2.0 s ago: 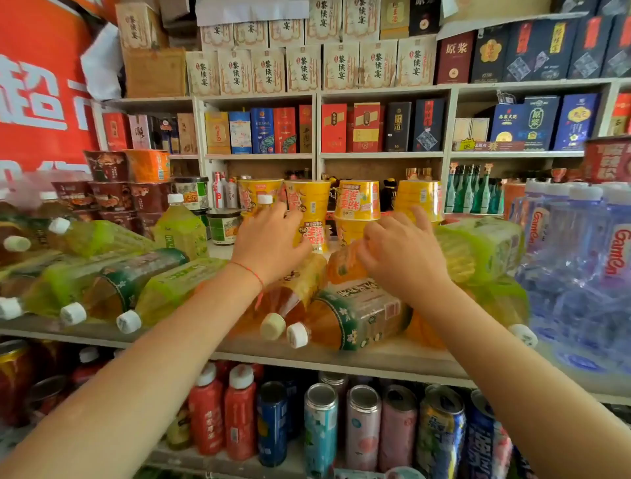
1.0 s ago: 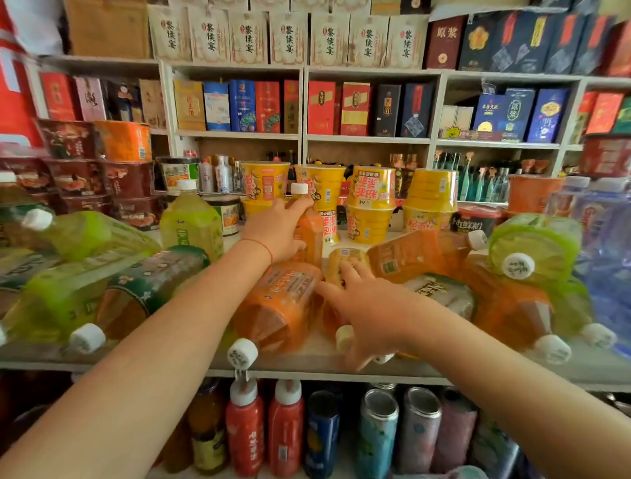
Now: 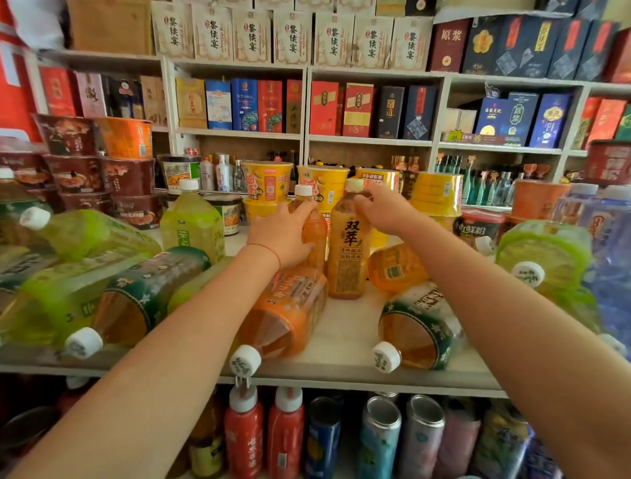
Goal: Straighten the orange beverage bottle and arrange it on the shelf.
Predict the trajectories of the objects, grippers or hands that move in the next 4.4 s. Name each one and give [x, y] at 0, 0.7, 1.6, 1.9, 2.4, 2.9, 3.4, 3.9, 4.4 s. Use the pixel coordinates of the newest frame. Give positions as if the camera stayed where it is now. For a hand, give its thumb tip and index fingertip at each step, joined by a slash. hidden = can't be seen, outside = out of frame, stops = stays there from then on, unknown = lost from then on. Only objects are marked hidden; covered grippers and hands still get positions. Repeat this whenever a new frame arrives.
orange drink bottle: [311, 237] [297, 239] stops
orange drink bottle: [404, 265] [445, 264] [404, 250] [402, 243] stops
light green tea bottle: [543, 257] [543, 257] [543, 257] [534, 257] [521, 253] [499, 216] [469, 239] stops
orange drink bottle: [510, 322] [510, 322] [510, 322] [510, 322] [510, 322] [510, 322] [510, 322] [524, 326] [536, 304]
left hand: [316, 241]/[316, 201] [384, 249]/[369, 200] [393, 235]/[376, 202] [480, 244]/[470, 238] [518, 291]/[516, 260] [578, 287]/[511, 267] [500, 258]/[473, 257] [553, 337]/[566, 294] [607, 335]/[587, 289]
right hand: [354, 194]/[358, 203] [459, 250]/[454, 231] [421, 225]/[428, 220] [490, 269]/[489, 247] [520, 256]/[517, 227] [523, 177]/[518, 183] [469, 201]/[465, 213] [512, 248]/[495, 251] [592, 262]/[549, 267]

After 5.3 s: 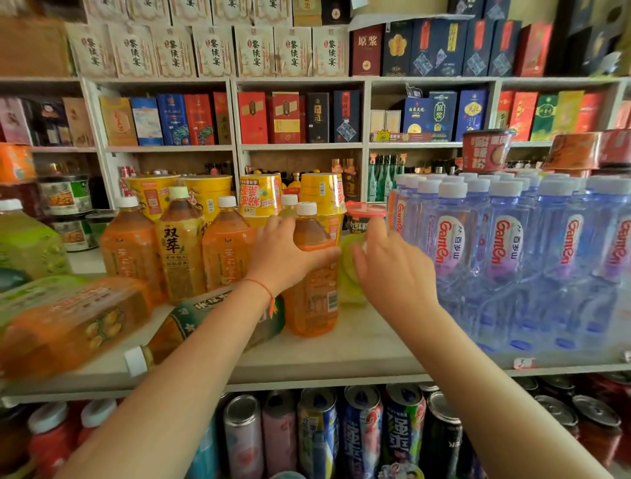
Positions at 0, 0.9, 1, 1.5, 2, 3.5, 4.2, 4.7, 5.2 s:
orange drink bottle: [311, 275] [316, 271] [324, 274] [328, 271] stops
light green tea bottle: [357, 272] [353, 261] [353, 258] [353, 242] [353, 242] hidden hidden hidden hidden
dark green-label tea bottle: [207, 324] [207, 324] [207, 324] [200, 330] [192, 321] [285, 273] stops
orange drink bottle: [74, 326] [74, 326] [74, 326] [74, 326] [74, 326] [79, 331] [73, 320] [64, 304] [75, 281]
left hand: [341, 245]/[295, 210] [340, 271]/[298, 219] [334, 263]/[317, 227] [207, 281]/[218, 286] [176, 280]/[193, 282] [79, 290]/[90, 281] [30, 278]/[68, 304] [18, 238]/[67, 233] [72, 301]/[75, 236]
right hand: [357, 237]/[370, 233] [342, 202]/[347, 187] [323, 210]/[325, 188] [197, 362]/[209, 281] [169, 359]/[198, 282] [62, 365]/[79, 277] [56, 353]/[69, 283] [63, 325]/[89, 268] [79, 293]/[96, 252]

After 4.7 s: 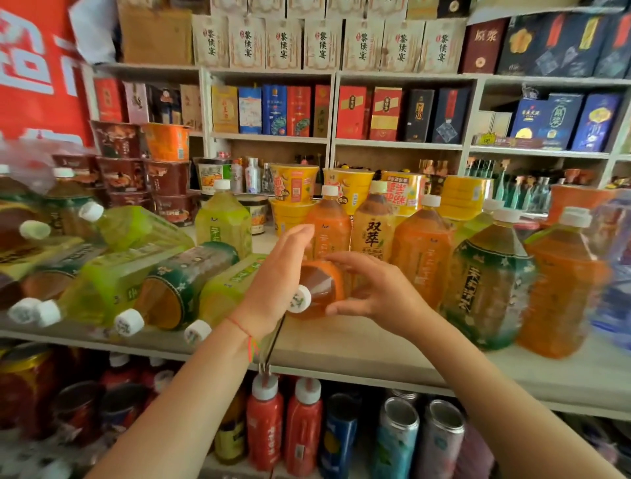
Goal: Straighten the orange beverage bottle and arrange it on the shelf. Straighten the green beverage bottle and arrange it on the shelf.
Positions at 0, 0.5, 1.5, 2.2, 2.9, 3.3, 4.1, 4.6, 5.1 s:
orange drink bottle: [315, 287] [326, 266] [398, 267] [387, 271] stops
light green tea bottle: [229, 294] [229, 294] [229, 294] [243, 294] [276, 262] [320, 275] [327, 264] stops
dark green-label tea bottle: [177, 286] [177, 286] [177, 286] [182, 274] [155, 278] [155, 278] [174, 294] [237, 254] [253, 244]
left hand: [311, 222]/[322, 220] [353, 288]/[331, 224] [389, 256]/[380, 226] [210, 263]/[231, 254] [270, 266]/[247, 255] [249, 252]/[263, 248] [173, 262]/[180, 236] [222, 264]/[223, 229] [239, 251]/[249, 229]
right hand: [325, 308]/[326, 255] [336, 279]/[335, 241] [381, 248]/[425, 224] [178, 355]/[219, 273] [254, 204]/[260, 223] [289, 215]/[289, 200] [175, 326]/[180, 255] [220, 249]/[269, 227] [257, 259]/[270, 216]

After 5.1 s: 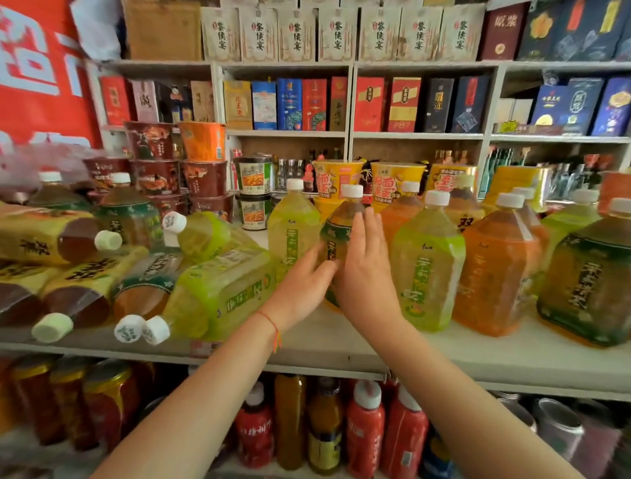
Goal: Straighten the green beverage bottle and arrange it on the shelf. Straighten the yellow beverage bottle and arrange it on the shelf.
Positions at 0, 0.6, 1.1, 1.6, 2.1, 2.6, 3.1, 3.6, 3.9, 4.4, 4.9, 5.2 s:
light green tea bottle: [219, 294] [215, 295] [217, 285] [273, 265] [294, 259] [305, 253] stops
light green tea bottle: [209, 237] [212, 237] [216, 238] [216, 244] [215, 245] [221, 253] [236, 240] [234, 234] stops
dark green-label tea bottle: [148, 286] [148, 286] [148, 286] [148, 286] [148, 286] [148, 286] [148, 286] [126, 293] [110, 264] [151, 252] [166, 257] [145, 258]
left hand: [340, 256]/[346, 232] [182, 239]/[193, 211] [183, 226]/[181, 216] [188, 222]/[183, 213] [199, 222]/[192, 217] [226, 192]/[217, 197] [223, 218]/[232, 200] [152, 247]/[172, 247] [104, 201]/[151, 231] [150, 249]/[153, 208] [158, 245]/[171, 216] [70, 215]/[78, 206]
right hand: [347, 262]/[361, 217] [174, 351]/[180, 279] [140, 311]/[199, 273] [238, 224]/[267, 185] [265, 239]/[271, 205] [207, 269]/[245, 207] [226, 276]/[224, 231] [108, 353]/[133, 262] [69, 266]/[127, 240] [135, 212]/[166, 213] [154, 224]/[195, 199] [84, 240]/[88, 235]

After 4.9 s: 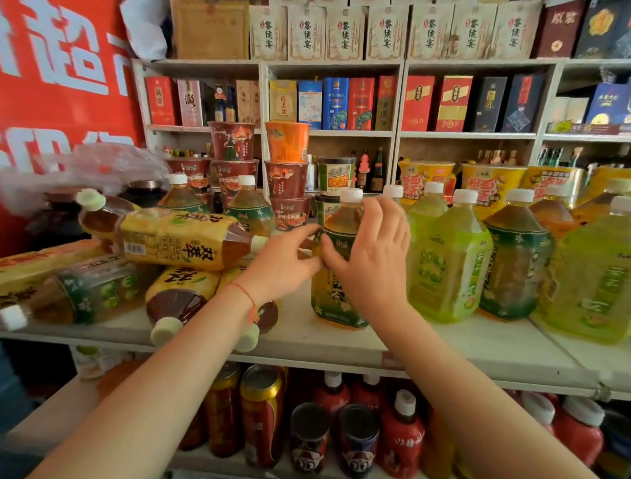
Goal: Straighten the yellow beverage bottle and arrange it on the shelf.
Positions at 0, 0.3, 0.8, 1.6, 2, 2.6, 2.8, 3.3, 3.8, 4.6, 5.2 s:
dark green-label tea bottle: [342, 265] [334, 266] [334, 266] [334, 266] [334, 266] [344, 273] [343, 273] [362, 263] stops
yellow-label tea bottle: [185, 239] [177, 240] [189, 240] [275, 212] [288, 243] [314, 231] [300, 220] stops
yellow-label tea bottle: [254, 306] [254, 306] [254, 306] [254, 306] [254, 306] [254, 306] [254, 306] [244, 298] [245, 260] [274, 255] [286, 241]
yellow-label tea bottle: [180, 296] [180, 296] [180, 296] [180, 296] [180, 296] [180, 296] [180, 296] [180, 296] [180, 296] [183, 294] [166, 286]
left hand: [326, 252]/[331, 222] [246, 222]/[246, 212] [215, 268]/[216, 208] [304, 250]/[283, 174] [315, 243]/[293, 201] [319, 236]/[320, 210] [290, 236]/[301, 222] [230, 261]/[245, 258] [220, 264]/[250, 251] [184, 256]/[204, 248] [145, 257]/[158, 252]
right hand: [330, 231]/[365, 205] [266, 248]/[265, 242] [234, 219]/[249, 255] [274, 169]/[300, 177] [286, 177]/[308, 185] [332, 212]/[345, 204] [322, 221]/[333, 202] [223, 363]/[212, 276] [196, 232]/[229, 236] [234, 224]/[239, 190] [169, 321]/[191, 257]

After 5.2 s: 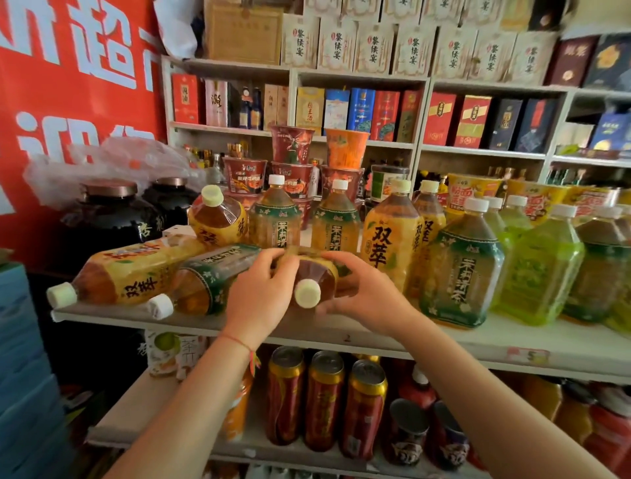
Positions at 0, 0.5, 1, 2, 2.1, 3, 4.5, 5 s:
yellow-label tea bottle: [310, 278] [335, 246] [339, 242] stops
yellow-label tea bottle: [218, 218] [218, 218] [218, 218] [209, 217] [205, 214] [192, 205] outside outside
yellow-label tea bottle: [128, 272] [128, 272] [128, 272] [128, 272] [128, 272] [128, 272] [152, 230] [166, 222]
left hand: [292, 251]/[290, 247] [332, 247]/[313, 200] [334, 257]/[315, 202] [203, 217]/[210, 200] [203, 215]/[211, 204] [199, 210]/[214, 188] [170, 256]/[144, 201] [180, 243]/[159, 207]
right hand: [312, 312]/[320, 253] [348, 245]/[360, 205] [354, 277]/[343, 245] [213, 225]/[235, 190] [210, 222]/[230, 187] [219, 198]/[232, 174] [144, 163]/[170, 186] [156, 235]/[172, 226]

